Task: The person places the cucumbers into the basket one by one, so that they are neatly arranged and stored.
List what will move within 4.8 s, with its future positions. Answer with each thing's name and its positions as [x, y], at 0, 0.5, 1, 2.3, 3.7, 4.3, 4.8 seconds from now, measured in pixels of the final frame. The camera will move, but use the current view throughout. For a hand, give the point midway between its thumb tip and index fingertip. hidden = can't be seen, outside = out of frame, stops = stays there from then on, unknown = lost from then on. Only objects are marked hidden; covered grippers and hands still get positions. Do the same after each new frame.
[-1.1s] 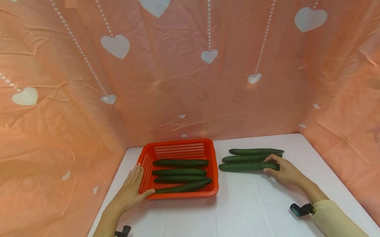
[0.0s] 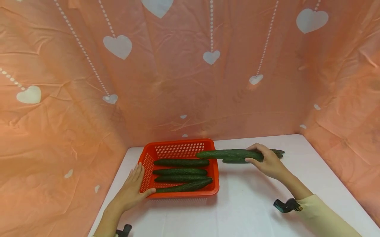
thick dark green cucumber: [229, 154] [203, 161] [181, 172] [177, 180] stops
long dark green cucumber: [245, 161] [245, 161] [245, 161] [245, 161] [252, 161] stops
right hand: [243, 156] [217, 162] [194, 170] [220, 159] [265, 160] [266, 164] [267, 164]

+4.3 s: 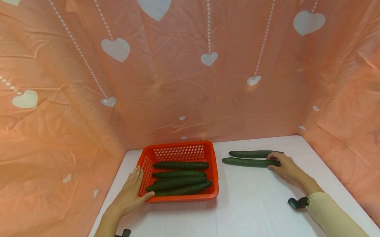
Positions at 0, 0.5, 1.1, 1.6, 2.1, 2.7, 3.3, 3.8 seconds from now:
long dark green cucumber: [252, 163] [252, 163] [252, 156] [241, 153] [224, 153] [201, 158] [181, 166] [178, 171]
right hand: [265, 164] [266, 164] [267, 158] [256, 154] [237, 154] [215, 158] [195, 163] [189, 165]

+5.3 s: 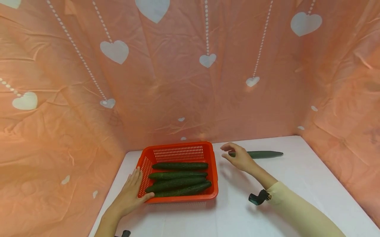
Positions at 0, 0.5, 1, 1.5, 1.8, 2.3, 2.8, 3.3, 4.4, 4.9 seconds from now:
slender dark green cucumber: [256, 155] [256, 155] [256, 155] [256, 155] [255, 155] [255, 156] [251, 152] [240, 147] [195, 154] [182, 158]
right hand: [220, 152] [242, 152] [255, 151] [259, 152] [260, 155] [260, 156] [257, 152] [248, 148] [204, 154] [191, 158]

